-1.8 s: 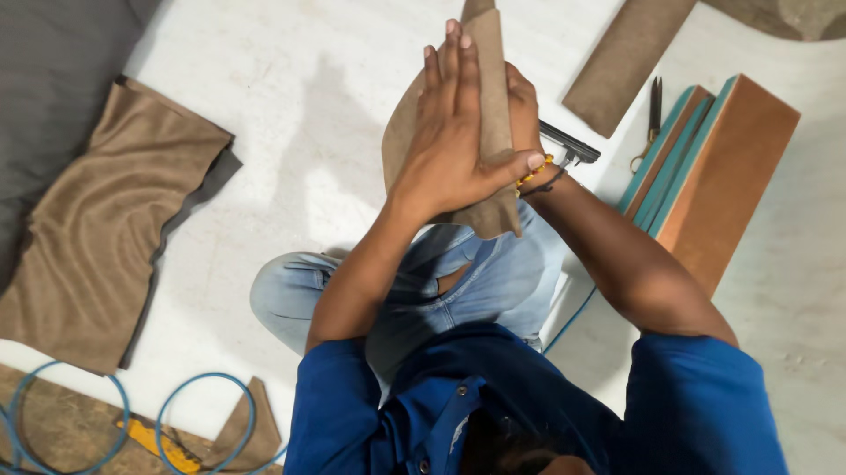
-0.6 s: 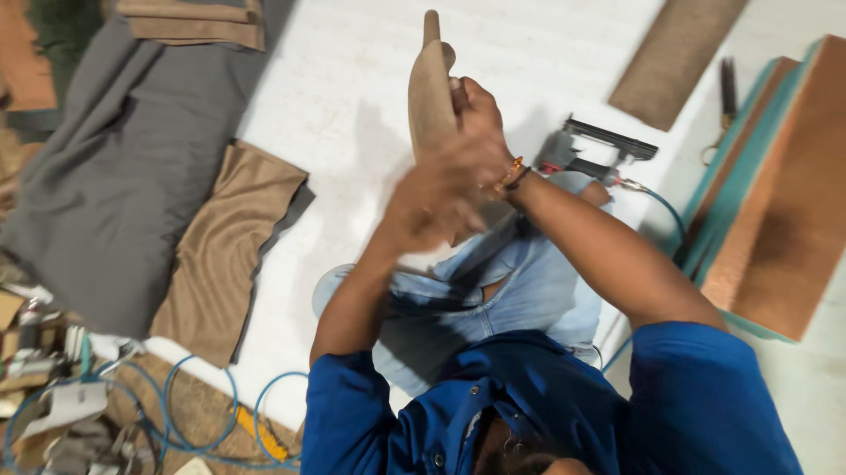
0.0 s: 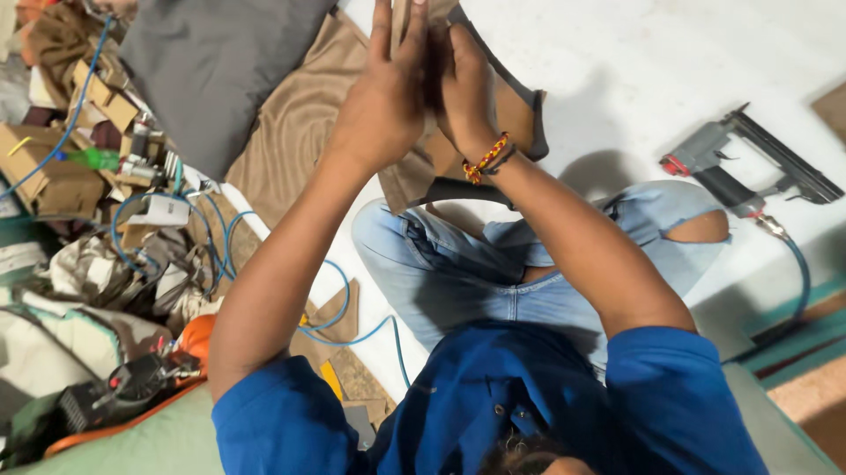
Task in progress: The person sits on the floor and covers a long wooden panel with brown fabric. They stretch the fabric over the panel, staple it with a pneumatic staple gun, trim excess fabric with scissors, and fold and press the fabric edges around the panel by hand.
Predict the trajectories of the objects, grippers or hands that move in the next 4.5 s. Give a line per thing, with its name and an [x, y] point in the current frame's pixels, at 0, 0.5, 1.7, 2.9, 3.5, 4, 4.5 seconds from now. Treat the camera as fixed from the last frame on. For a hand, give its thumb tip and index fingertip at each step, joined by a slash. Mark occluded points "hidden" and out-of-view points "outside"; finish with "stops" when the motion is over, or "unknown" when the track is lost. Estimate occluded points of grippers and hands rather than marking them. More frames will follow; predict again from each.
wooden panel covered in brown fabric: [456, 106] [435, 99] [409, 111] [416, 104] [433, 123] [445, 138] [441, 118]
grey and red pneumatic staple gun: [740, 161] [727, 149] [455, 67] [592, 44] [705, 133] stops
left hand: [413, 82]/outside [383, 83]/[385, 7] [375, 111]/[383, 91] [392, 90]/outside unknown
right hand: [437, 34]/[433, 46] [710, 157]/[732, 162] [490, 118]/[499, 110] [612, 106]/[633, 61] [554, 98]/[546, 98] [469, 105]/[468, 85] [422, 110]/[427, 96]

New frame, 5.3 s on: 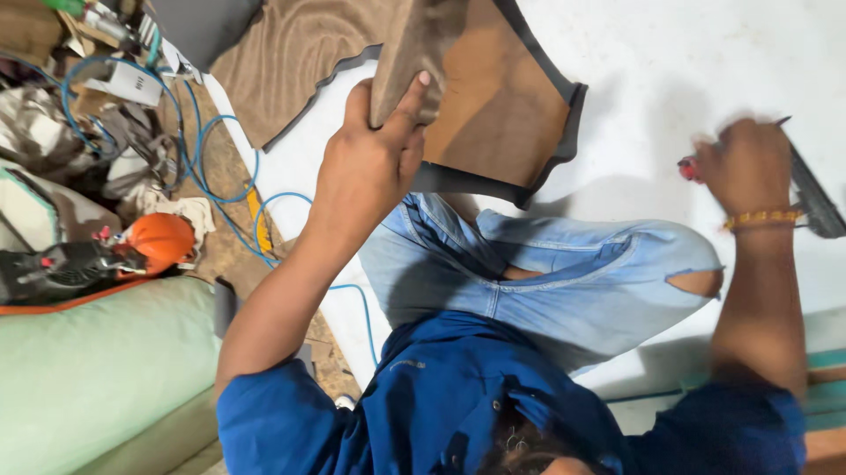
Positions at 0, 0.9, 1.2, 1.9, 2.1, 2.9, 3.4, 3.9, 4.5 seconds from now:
wooden panel covered in brown fabric: [476, 92] [460, 94] [455, 90] [468, 89] [453, 90] outside [489, 22] [621, 91] [593, 83]
grey and red pneumatic staple gun: [767, 174] [571, 111] [518, 112] [716, 77] [787, 153] [776, 222] stops
left hand: [419, 135]/[423, 73] [418, 141]/[434, 95] [419, 137]/[433, 100] [440, 149]/[429, 79] [402, 42]/outside [467, 173]/[479, 164] [491, 113]/[480, 77] [573, 169]/[551, 116] [522, 116]/[545, 56]
right hand: [682, 146]/[712, 146] [579, 171]/[588, 133] [531, 163]/[540, 133] [688, 155]/[739, 113] [745, 180]/[790, 151] outside [524, 58]/[550, 37] outside [674, 0]/[628, 19]

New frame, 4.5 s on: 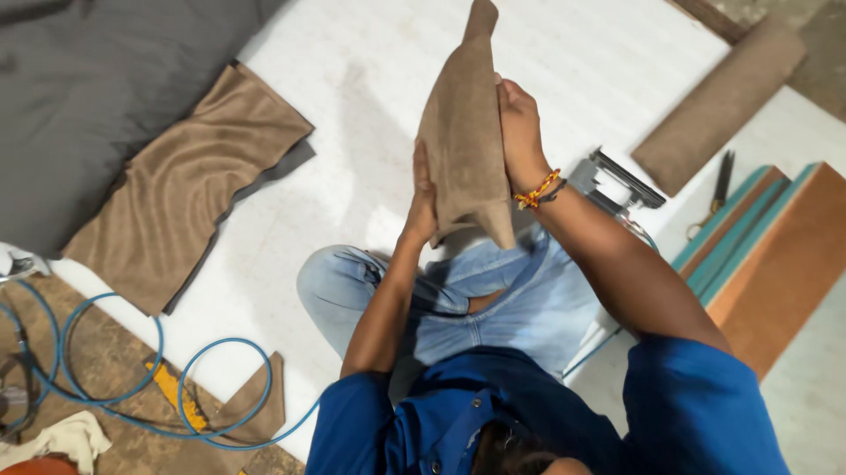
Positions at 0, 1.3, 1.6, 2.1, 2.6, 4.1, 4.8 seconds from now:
wooden panel covered in brown fabric: [467, 139] [381, 134] [354, 154] [383, 135] [383, 137] [347, 144] [363, 137]
grey and red pneumatic staple gun: [615, 187] [615, 187] [615, 187] [615, 187] [599, 189] [413, 121] [556, 125]
left hand: [429, 176]/[419, 135] [356, 68]/[348, 43] [336, 137]/[324, 84] [343, 121]/[354, 57] [343, 117]/[362, 65] [325, 134]/[339, 120] [346, 131]/[321, 35]
right hand: [496, 76]/[472, 94] [403, 76]/[395, 102] [332, 93]/[334, 116] [491, 126]/[492, 128] [571, 213]/[595, 199] [421, 169]/[422, 157] [547, 150]/[550, 124]

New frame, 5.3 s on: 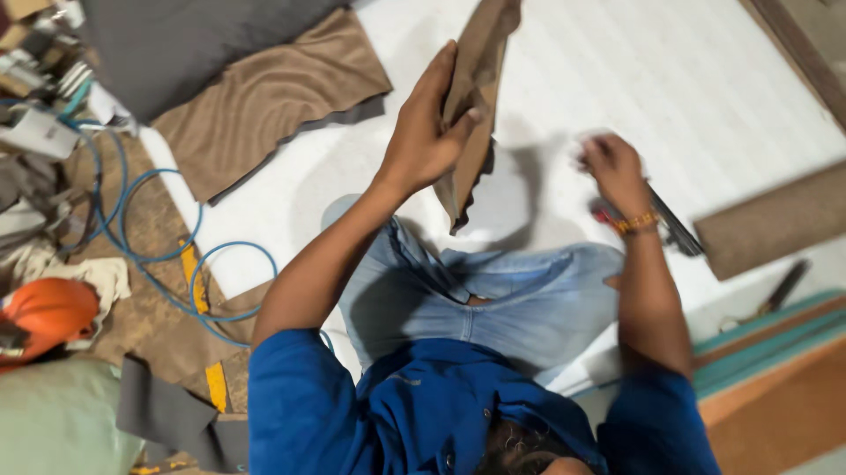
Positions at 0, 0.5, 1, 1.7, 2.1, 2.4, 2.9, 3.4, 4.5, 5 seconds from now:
wooden panel covered in brown fabric: [476, 112] [512, 123] [490, 116] [442, 112] [442, 127] [443, 128] [436, 129] [419, 122] [407, 123] [398, 151]
grey and red pneumatic staple gun: [654, 222] [654, 222] [654, 222] [654, 222] [654, 222] [641, 218] [648, 135] [482, 127] [622, 156] [637, 225]
left hand: [469, 119]/[450, 42] [531, 177]/[494, 83] [489, 170]/[475, 85] [419, 157]/[426, 98] [418, 188]/[422, 114] [404, 180]/[411, 111] [391, 178]/[402, 110] [392, 183]/[398, 128] [372, 126]/[329, 43] [329, 111]/[331, 117]
right hand: [586, 141]/[580, 141] [542, 99]/[528, 118] [507, 107]/[497, 117] [433, 107]/[433, 115] [496, 143]/[499, 146] [610, 236]/[646, 234] [639, 178]/[644, 175] [478, 183]/[473, 150] [606, 185]/[624, 153] [615, 239]/[630, 224]

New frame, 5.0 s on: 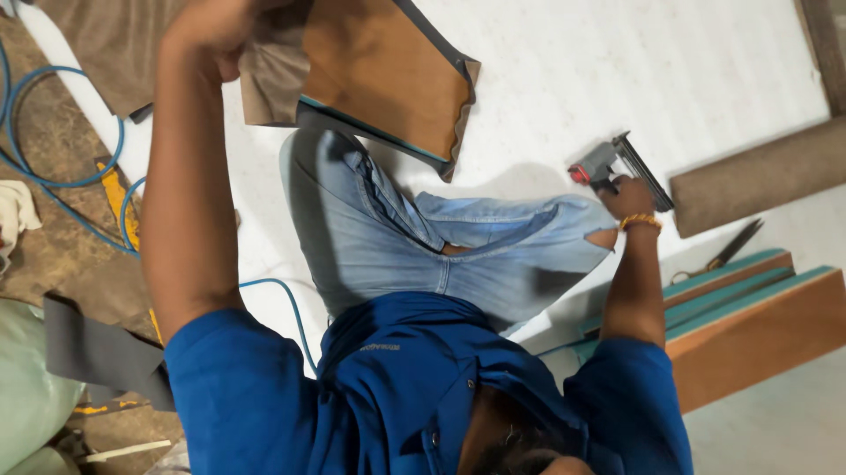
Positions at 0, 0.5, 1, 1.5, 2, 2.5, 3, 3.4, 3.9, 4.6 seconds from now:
wooden panel covered in brown fabric: [370, 66] [383, 69] [332, 101] [461, 117] [529, 103] [476, 101] [475, 91] [472, 97] [488, 104] [489, 100]
left hand: [282, 0]/[285, 9] [237, 40]/outside [272, 161]/[286, 112] [375, 228]/[375, 193] [356, 129]/[428, 107] [461, 28]/[502, 44] [469, 33]/[485, 37] [475, 60]/[472, 26] [505, 78]/[503, 35] [501, 35]/[510, 35]
right hand: [592, 185]/[609, 171] outside [441, 285]/[433, 266] [582, 97]/[571, 74] [628, 52]/[602, 24] [500, 51]/[523, 37] [494, 44]/[510, 20] [495, 53]/[505, 27] [517, 45]/[521, 70] [539, 40]/[522, 60]

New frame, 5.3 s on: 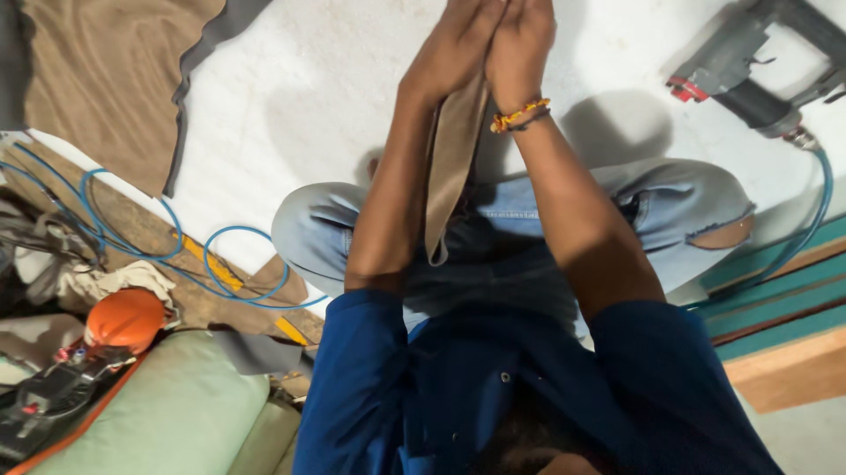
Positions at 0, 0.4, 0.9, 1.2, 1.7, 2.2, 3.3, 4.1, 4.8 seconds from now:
wooden panel covered in brown fabric: [460, 106] [453, 98] [461, 106] [461, 93] [461, 72] [455, 65] [473, 24] [433, 78] [452, 203]
grey and red pneumatic staple gun: [756, 66] [756, 66] [756, 66] [756, 66] [771, 64] outside outside [792, 75] [792, 75]

